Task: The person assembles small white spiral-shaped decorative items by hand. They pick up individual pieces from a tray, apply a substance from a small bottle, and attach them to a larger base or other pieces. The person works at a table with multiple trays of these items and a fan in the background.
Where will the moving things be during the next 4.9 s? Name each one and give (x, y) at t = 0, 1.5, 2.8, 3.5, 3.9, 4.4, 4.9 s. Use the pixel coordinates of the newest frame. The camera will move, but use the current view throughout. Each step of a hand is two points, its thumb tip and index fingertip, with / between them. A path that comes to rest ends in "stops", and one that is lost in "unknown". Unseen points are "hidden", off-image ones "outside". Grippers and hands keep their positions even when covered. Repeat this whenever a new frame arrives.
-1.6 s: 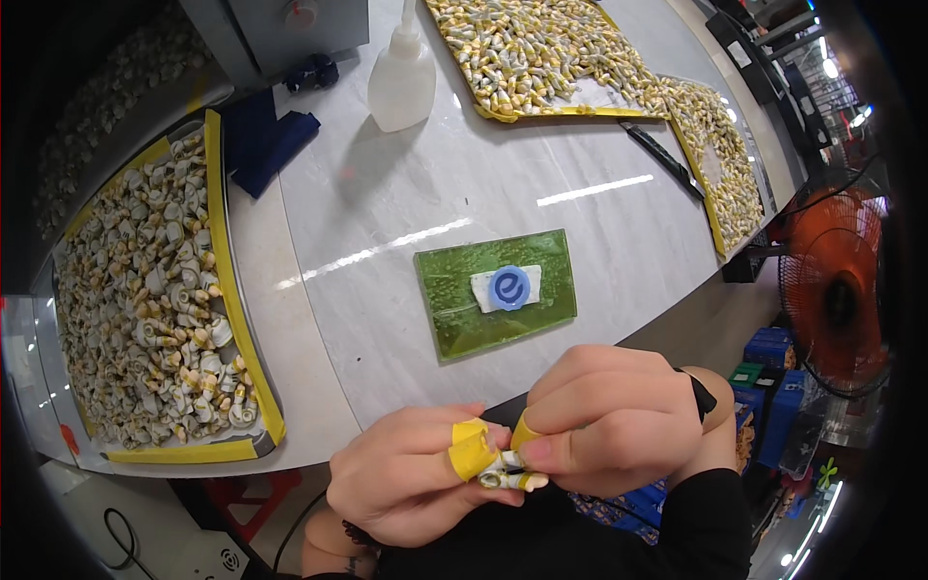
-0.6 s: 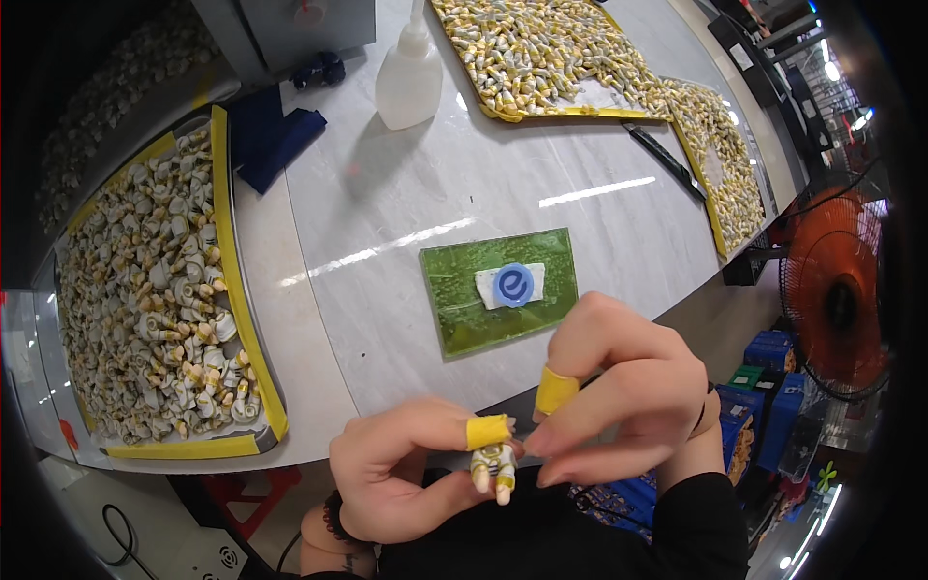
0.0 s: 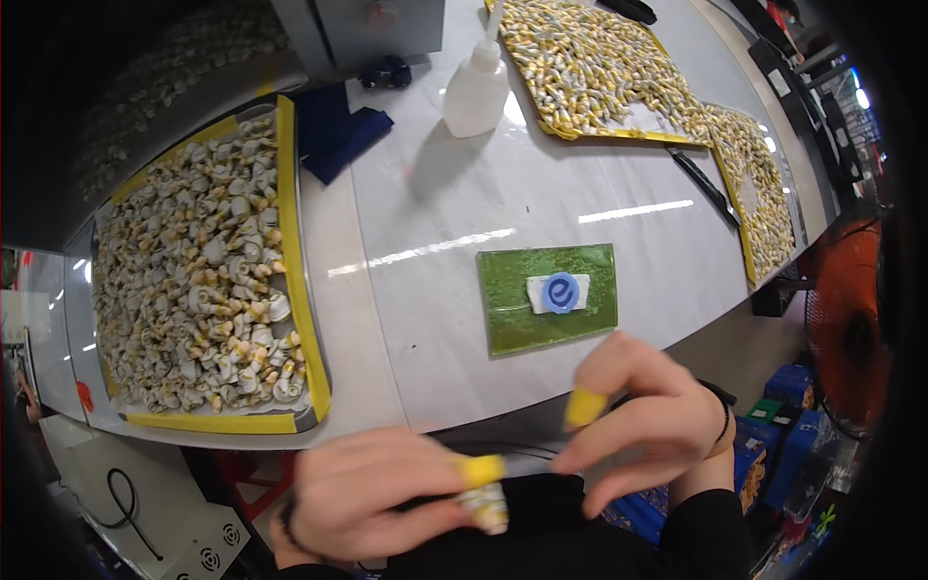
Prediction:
white and gold figurine body: hidden hidden (462, 476) (511, 464) (529, 481) (518, 465) (446, 474)
small white and gold figurine arm: hidden hidden (550, 293) (536, 455) (532, 466) (527, 479) (431, 493)
left hand: (464, 506)/(453, 476) outside (413, 487)/(488, 450) (475, 444)/(525, 463) (500, 449)/(543, 478) (506, 464)/(532, 445) (431, 485)/(450, 454)
right hand: (575, 508)/(574, 468) (652, 99)/(650, 95) (591, 297)/(573, 287) (573, 411)/(568, 418) (553, 448)/(553, 443) (602, 431)/(599, 417) (761, 184)/(759, 178)

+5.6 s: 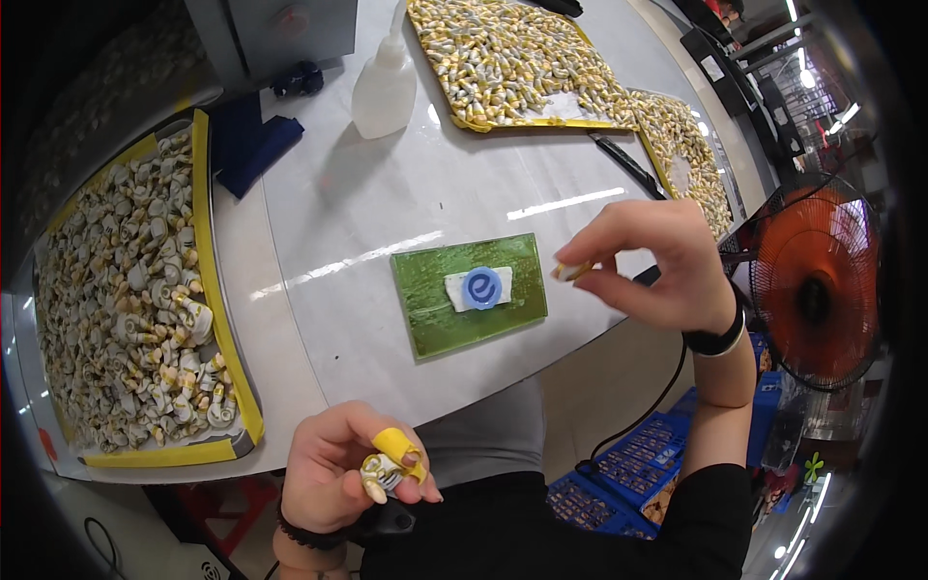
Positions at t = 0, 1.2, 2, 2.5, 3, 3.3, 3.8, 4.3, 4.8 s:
white and gold figurine body: (381, 470) (434, 472) (479, 488) (485, 470) (486, 476) (493, 487) hidden hidden hidden
small white and gold figurine arm: (376, 492) (463, 488) (518, 499) (518, 479) (501, 499) (511, 505) hidden hidden hidden
small white and gold figurine arm: (570, 270) (483, 294) (500, 472) (504, 455) (505, 487) (514, 493) hidden hidden hidden
left hand: (349, 490)/(406, 450) (441, 505)/(415, 445) (500, 504)/(482, 468) (507, 479)/(479, 446) (483, 490)/(483, 450) (493, 500)/(494, 469) (110, 384)/(94, 327) (122, 103)/(120, 91) (205, 540)/(230, 503)
right hand: (584, 276)/(572, 259) (524, 304)/(510, 294) (513, 467)/(521, 461) (519, 447)/(522, 439) (519, 480)/(512, 462) (512, 487)/(500, 468) (565, 443)/(573, 407) (614, 397)/(625, 377) (599, 102)/(592, 95)

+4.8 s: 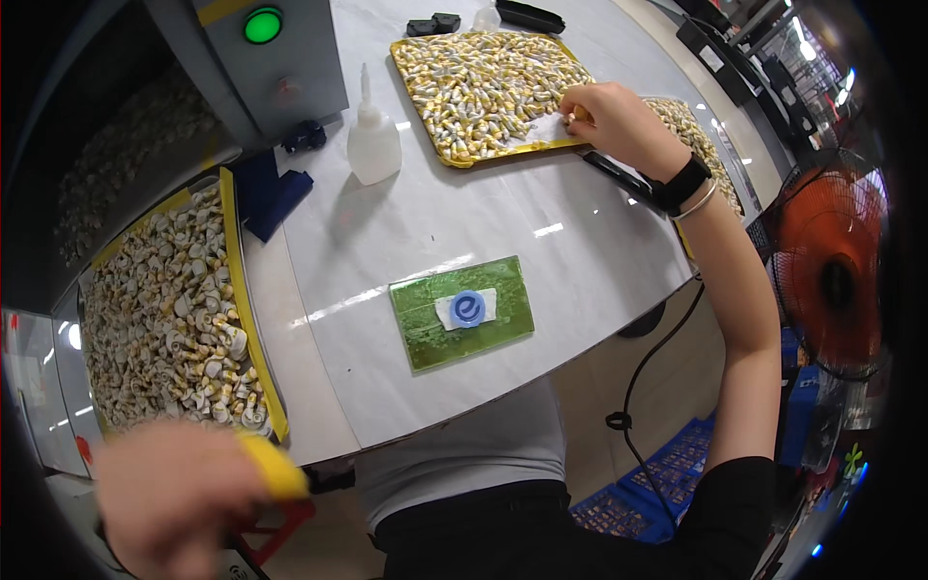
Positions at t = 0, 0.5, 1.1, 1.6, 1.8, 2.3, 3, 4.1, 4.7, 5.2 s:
white and gold figurine body: hidden (401, 508) (415, 486) (400, 470) (408, 459) (437, 465) (447, 454) (400, 438) (405, 444) (409, 453)
small white and gold figurine arm: hidden hidden (487, 303) (483, 313) (469, 310) (426, 444) (449, 458) (412, 451) (423, 458) (428, 468)
small white and gold figurine arm: hidden hidden hidden hidden hidden hidden hidden (669, 168) (615, 219) (501, 313)
left hand: (223, 479)/(248, 455) (383, 536)/(435, 497) (395, 515)/(437, 461) (362, 485)/(421, 447) (362, 454)/(434, 447) (408, 441)/(451, 460) (444, 473)/(453, 428) (410, 456)/(402, 415) (416, 465)/(413, 422) (415, 478)/(416, 429)
right hand: (583, 118)/(576, 113) (547, 243)/(532, 234) (516, 300)/(499, 292) (510, 312)/(491, 307) (506, 317)/(484, 313) (452, 425)/(439, 430) (473, 449)/(451, 439) (672, 174)/(672, 161) (642, 215)/(645, 205) (525, 310)/(507, 305)

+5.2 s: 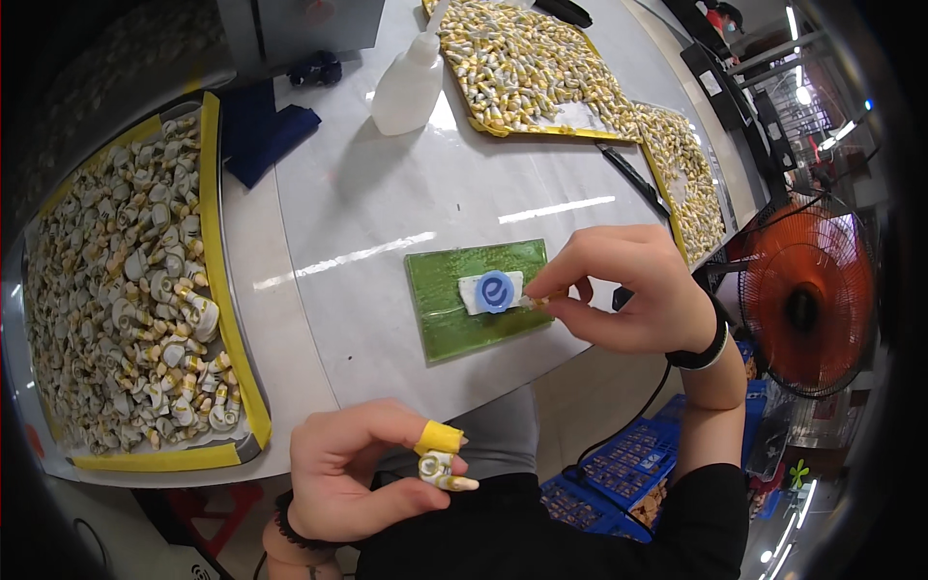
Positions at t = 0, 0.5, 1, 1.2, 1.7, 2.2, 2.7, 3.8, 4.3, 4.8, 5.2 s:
white and gold figurine body: (435, 467) (425, 471) (429, 468) (441, 473) (465, 481) (473, 488) (457, 463) (492, 477) (501, 476) hidden hidden
small white and gold figurine arm: (461, 483) (450, 491) (457, 483) (477, 485) (498, 492) (505, 496) (438, 478) (490, 483) (506, 482) hidden hidden
small white and gold figurine arm: (534, 302) (490, 295) (489, 294) (521, 362) (485, 468) (492, 470) (465, 488) (510, 492) (524, 494) hidden hidden
left hand: (446, 496)/(440, 437) (440, 504)/(433, 437) (458, 500)/(431, 433) (488, 506)/(429, 448) (493, 490)/(464, 455) (495, 491)/(461, 470) (466, 484)/(456, 432) (492, 494)/(497, 466) (504, 497)/(505, 472) (75, 350)/(68, 293) (70, 141)/(64, 136)
right hand: (558, 300)/(544, 293) (530, 302)/(511, 292) (530, 307)/(520, 296) (542, 363)/(541, 349) (505, 459)/(517, 460) (500, 464)/(521, 460) (511, 465)/(510, 449) (520, 503)/(506, 467) (530, 494)/(517, 472) (566, 447)/(568, 413) (613, 390)/(619, 365)

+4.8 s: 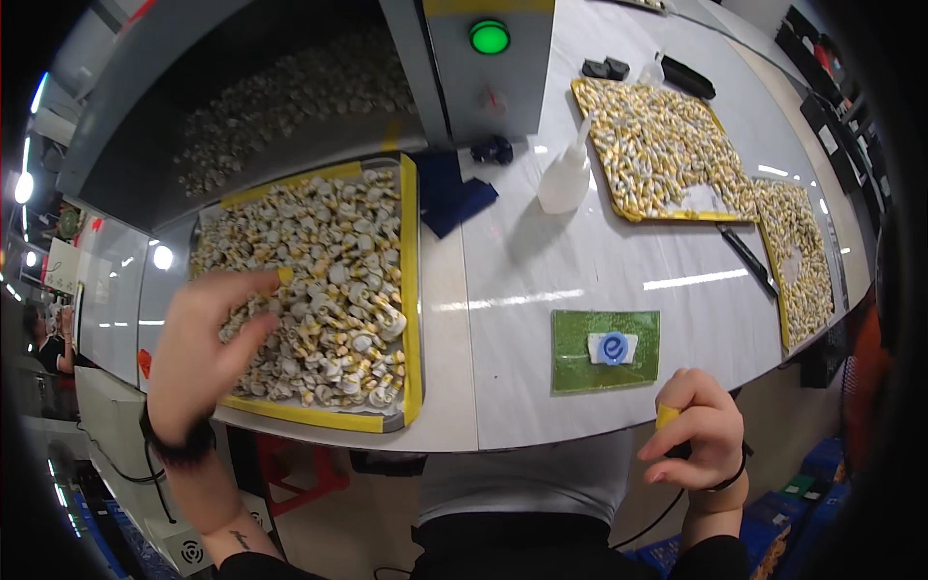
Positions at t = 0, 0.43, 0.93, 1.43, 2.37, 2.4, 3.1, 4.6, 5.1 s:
white and gold figurine body: hidden hidden hidden hidden (486, 462) (486, 460) (492, 471) (563, 486) (554, 478)
white and gold figurine body: hidden hidden hidden (538, 474) (510, 377) stops
small white and gold figurine arm: hidden hidden hidden hidden (719, 194) (712, 202) (634, 341) hidden (570, 488)
left hand: (258, 317)/(262, 276) (246, 150)/(238, 144) (351, 346)/(348, 319) (498, 503)/(520, 490) (453, 472)/(495, 433) (455, 472)/(496, 433) (475, 476)/(505, 453) (548, 462)/(582, 478) (557, 504)/(557, 455)
right hand: (634, 485)/(644, 455) (688, 447)/(699, 427) (706, 194)/(706, 176) (702, 183)/(709, 180) (724, 196)/(724, 193) (722, 210)/(720, 204) (652, 347)/(644, 337) (584, 457)/(581, 450) (599, 478)/(589, 472)

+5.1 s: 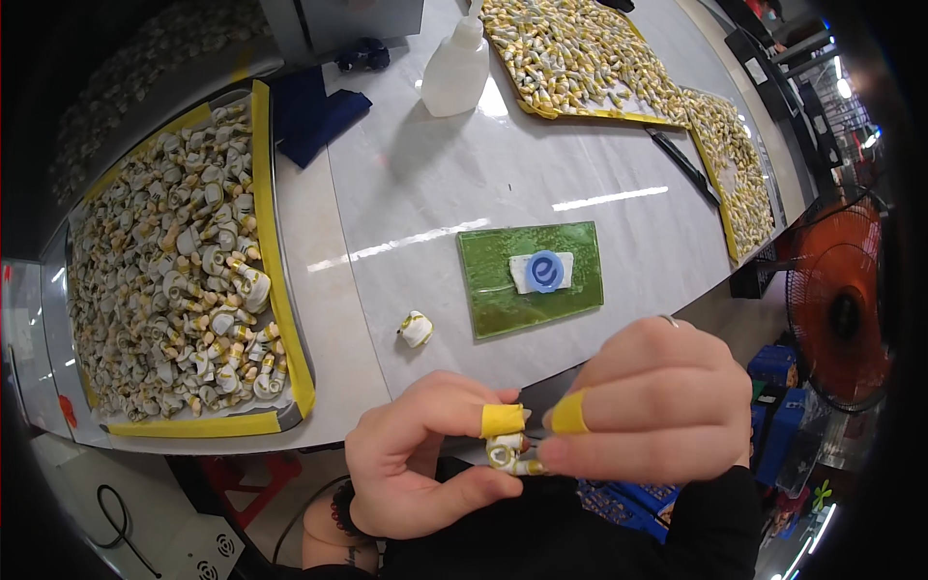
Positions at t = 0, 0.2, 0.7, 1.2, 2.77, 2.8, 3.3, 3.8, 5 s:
white and gold figurine body: (503, 451) (500, 465) (461, 457) (442, 445) (511, 470) (515, 469) (521, 473) (530, 446) (140, 329)
small white and gold figurine arm: (529, 467) (527, 477) (485, 477) (460, 466) (546, 479) (550, 478) (545, 481) (556, 472) hidden
left hand: (517, 482)/(500, 422) (527, 486)/(501, 437) (490, 485)/(468, 420) (463, 474)/(451, 408) (536, 483)/(511, 443) (538, 484)/(516, 444) (541, 482)/(520, 449) (552, 468)/(532, 428) (174, 382)/(130, 343)
right hand: (563, 445)/(551, 445) (563, 458)/(553, 466) (677, 357)/(687, 345) (726, 157)/(722, 150) (565, 444)/(556, 437) (562, 445)/(559, 438) (556, 449)/(568, 445) (567, 448)/(572, 435) (603, 413)/(613, 377)

